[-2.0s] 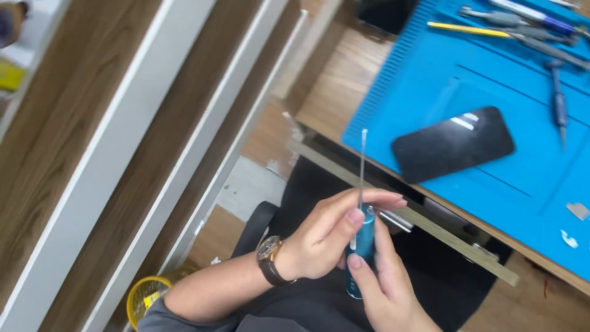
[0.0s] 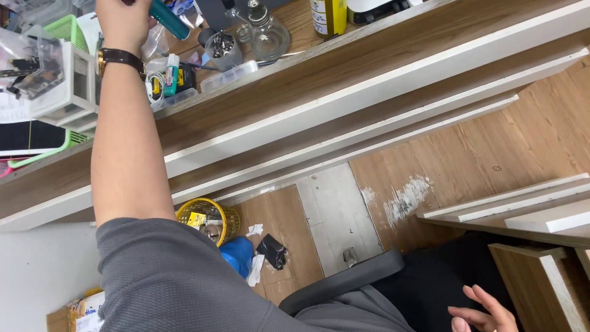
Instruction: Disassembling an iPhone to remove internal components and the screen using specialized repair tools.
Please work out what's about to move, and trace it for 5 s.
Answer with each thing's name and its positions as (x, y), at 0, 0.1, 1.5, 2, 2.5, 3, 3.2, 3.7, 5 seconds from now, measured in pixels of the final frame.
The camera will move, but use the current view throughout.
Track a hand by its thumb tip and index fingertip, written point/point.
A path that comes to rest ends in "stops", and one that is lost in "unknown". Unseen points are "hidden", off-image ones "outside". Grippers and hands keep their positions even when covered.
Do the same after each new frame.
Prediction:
teal rotary tool with metal shaft: (164, 16) (176, 21) hidden hidden hidden hidden hidden hidden hidden
right hand: (454, 317)/(474, 286) (453, 312)/(470, 285) outside unknown

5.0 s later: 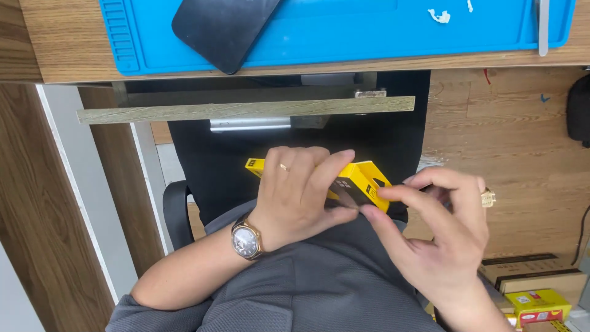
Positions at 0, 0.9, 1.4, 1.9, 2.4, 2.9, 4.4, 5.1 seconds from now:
black and yellow cardboard box: (323, 182) (293, 170) (283, 176) (273, 181) (298, 178) (338, 225) (309, 216) (309, 208)
clear plastic battery tray: hidden hidden hidden hidden (378, 179) (433, 272) (327, 249) (322, 229)
left hand: (355, 195)/(346, 154) (315, 169)/(293, 146) (314, 172)/(322, 157) (310, 189)/(292, 171) (325, 194)/(326, 143) (334, 240)/(363, 173) (321, 263)/(346, 160) (306, 235)/(344, 165)
right hand: (368, 202)/(384, 189) (319, 179)/(322, 171) (345, 169)/(327, 176) (324, 198)/(311, 186) (413, 175)/(405, 183) (523, 245)/(498, 236) (361, 233)/(370, 216) (346, 226)/(362, 206)

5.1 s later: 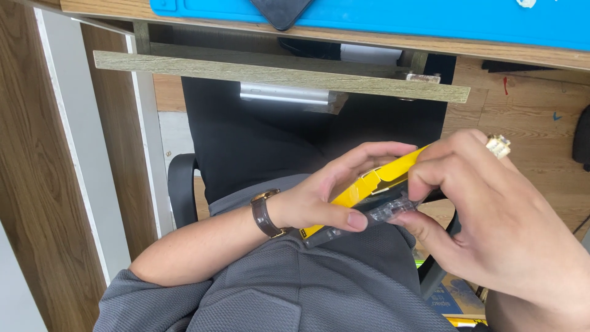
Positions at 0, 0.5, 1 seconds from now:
black and yellow cardboard box: (369, 192) (360, 176) (405, 196)
clear plastic battery tray: (373, 218) (373, 193) (405, 231)
left hand: (365, 222)/(406, 150) (349, 205)/(404, 140) (372, 229)/(431, 169)
right hand: (397, 217)/(421, 197) (373, 205)/(426, 178) (413, 235)/(462, 224)

